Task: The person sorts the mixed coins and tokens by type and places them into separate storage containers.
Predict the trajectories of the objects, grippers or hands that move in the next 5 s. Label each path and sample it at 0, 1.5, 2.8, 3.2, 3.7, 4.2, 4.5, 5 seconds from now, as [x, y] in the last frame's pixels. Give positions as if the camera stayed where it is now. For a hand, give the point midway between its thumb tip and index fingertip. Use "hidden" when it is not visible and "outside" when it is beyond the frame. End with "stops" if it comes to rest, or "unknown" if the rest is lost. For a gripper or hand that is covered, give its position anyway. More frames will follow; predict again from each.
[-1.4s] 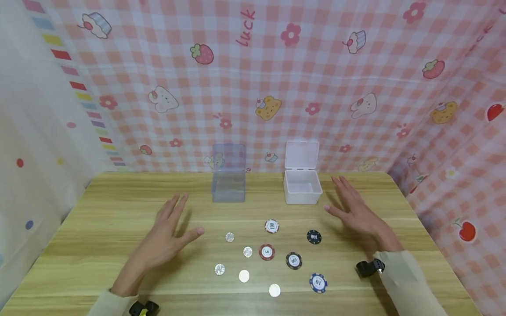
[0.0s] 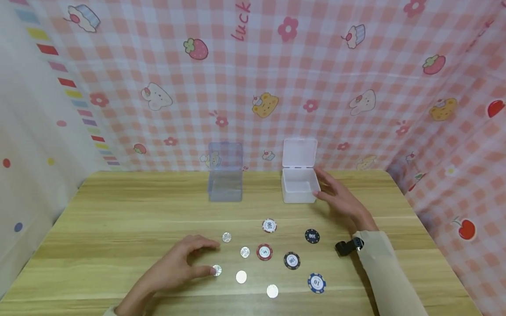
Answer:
silver coin: [217, 270] [216, 267] [215, 264] [214, 263] [218, 250] [227, 231] [234, 222] [246, 210]
left hand: [218, 255] [219, 264] [217, 261] [215, 258] [217, 245] [223, 227] [230, 219] [241, 207]

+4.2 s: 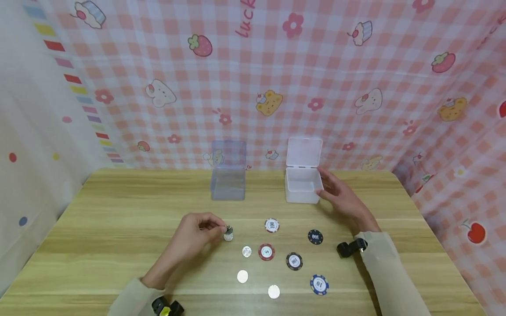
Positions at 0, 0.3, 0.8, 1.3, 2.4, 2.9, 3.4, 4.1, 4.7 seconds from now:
silver coin: [229, 230] [237, 221] [248, 209] [259, 201] [278, 186] [289, 180] [295, 177] hidden hidden
left hand: [225, 226] [232, 218] [243, 205] [255, 198] [273, 183] [283, 176] [290, 173] [287, 172] [282, 174]

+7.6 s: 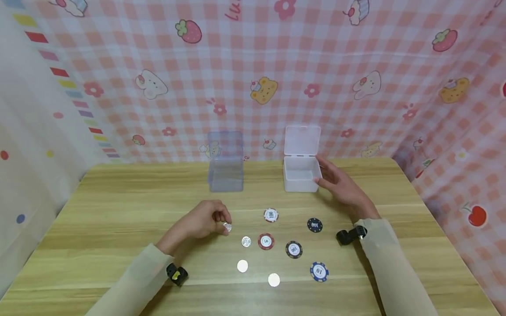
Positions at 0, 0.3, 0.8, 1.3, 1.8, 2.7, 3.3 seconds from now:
silver coin: [227, 226] [228, 226] [227, 223] [230, 218] [241, 204] [264, 192] [277, 181]
left hand: [229, 226] [229, 225] [228, 221] [229, 214] [237, 201] [259, 189] [272, 179]

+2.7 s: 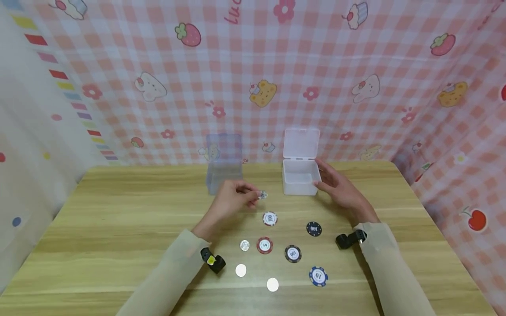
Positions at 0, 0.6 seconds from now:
silver coin: [263, 195] [276, 184]
left hand: [258, 192] [271, 182]

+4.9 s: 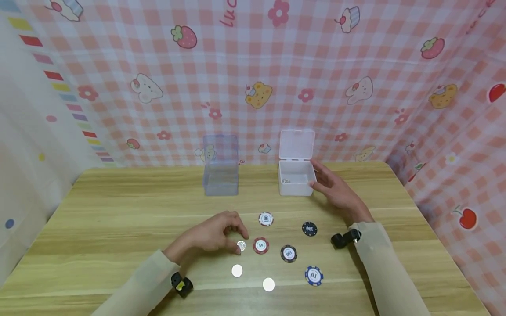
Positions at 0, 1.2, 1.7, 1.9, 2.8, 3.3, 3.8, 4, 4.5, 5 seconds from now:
silver coin: [241, 246] [242, 246] [241, 244] [242, 243] [250, 221] [256, 207] [270, 198] [274, 194] [283, 182] [288, 171]
left hand: [243, 241] [243, 243] [242, 241] [242, 238] [245, 217] [252, 205] [265, 195] [268, 191] [276, 179] [282, 169]

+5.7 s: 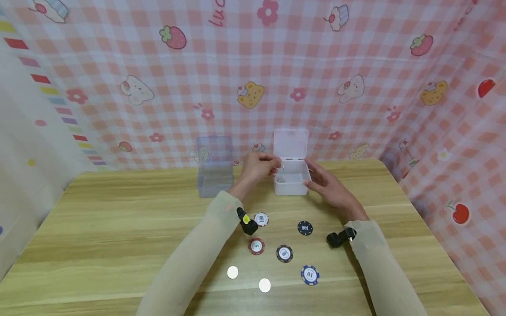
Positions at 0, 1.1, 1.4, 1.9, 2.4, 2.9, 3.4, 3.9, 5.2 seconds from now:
silver coin: [282, 164] [287, 176] stops
left hand: [277, 161] [272, 165] [267, 172] [260, 184] [250, 199] [245, 220] [242, 247] [238, 264] [237, 264]

